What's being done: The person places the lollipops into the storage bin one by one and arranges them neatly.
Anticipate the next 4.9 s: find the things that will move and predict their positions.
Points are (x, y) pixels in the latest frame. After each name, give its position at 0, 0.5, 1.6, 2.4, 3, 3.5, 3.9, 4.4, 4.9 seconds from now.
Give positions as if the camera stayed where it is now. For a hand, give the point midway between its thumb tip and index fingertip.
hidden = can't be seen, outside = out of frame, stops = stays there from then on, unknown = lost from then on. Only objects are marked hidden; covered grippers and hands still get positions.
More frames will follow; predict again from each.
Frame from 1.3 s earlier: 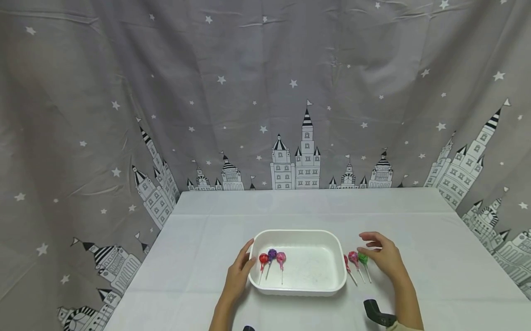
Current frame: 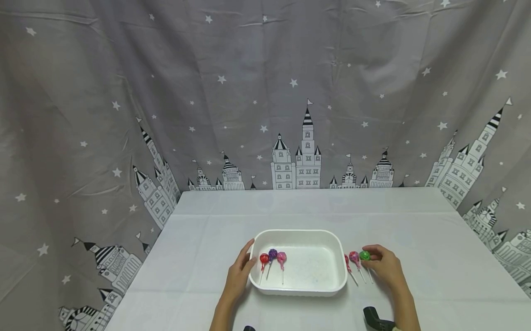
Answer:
green lollipop: (365, 257) (365, 256) (359, 249) (321, 238) (301, 242) (298, 248) (297, 251) stops
right hand: (353, 255) (354, 253) (344, 245) (309, 235) (290, 241) (286, 247) (285, 251) stops

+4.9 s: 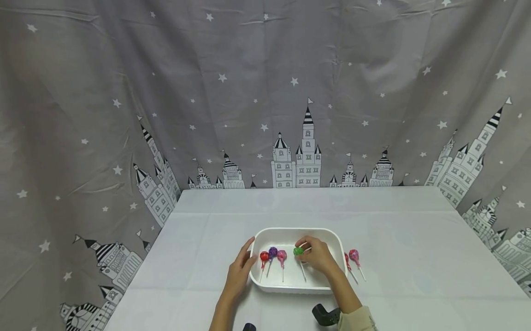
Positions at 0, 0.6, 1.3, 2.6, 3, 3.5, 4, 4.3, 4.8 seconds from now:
green lollipop: (298, 253) (294, 255) (293, 257) (290, 261) stops
right hand: (286, 252) (282, 254) (281, 256) (302, 247) (334, 235) (346, 246) (343, 252) stops

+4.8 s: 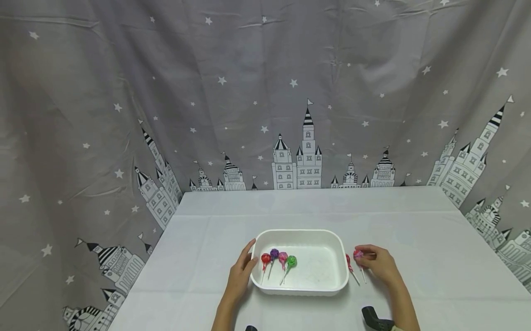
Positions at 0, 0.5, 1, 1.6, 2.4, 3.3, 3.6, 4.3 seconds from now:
pink lollipop: (358, 256) (359, 251) (349, 242) (318, 236) (302, 247) (303, 257) stops
right hand: (346, 253) (346, 248) (335, 238) (306, 232) (291, 246) (292, 255) stops

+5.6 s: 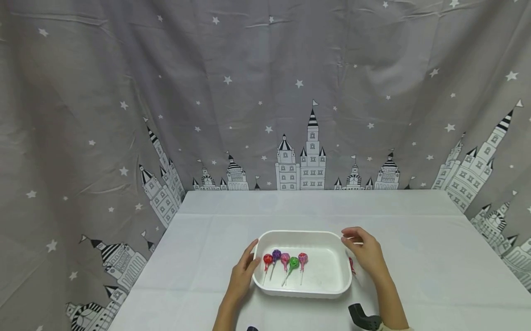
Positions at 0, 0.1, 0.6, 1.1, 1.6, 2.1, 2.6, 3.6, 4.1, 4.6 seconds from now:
red lollipop: (351, 263) (351, 263) (351, 263) (351, 261) (353, 260) (356, 246) (350, 239) (313, 244) (313, 251) (314, 256)
right hand: (331, 233) (336, 235) (339, 253) (336, 261) (341, 260) (344, 244) (338, 236) (301, 242) (302, 251) (304, 255)

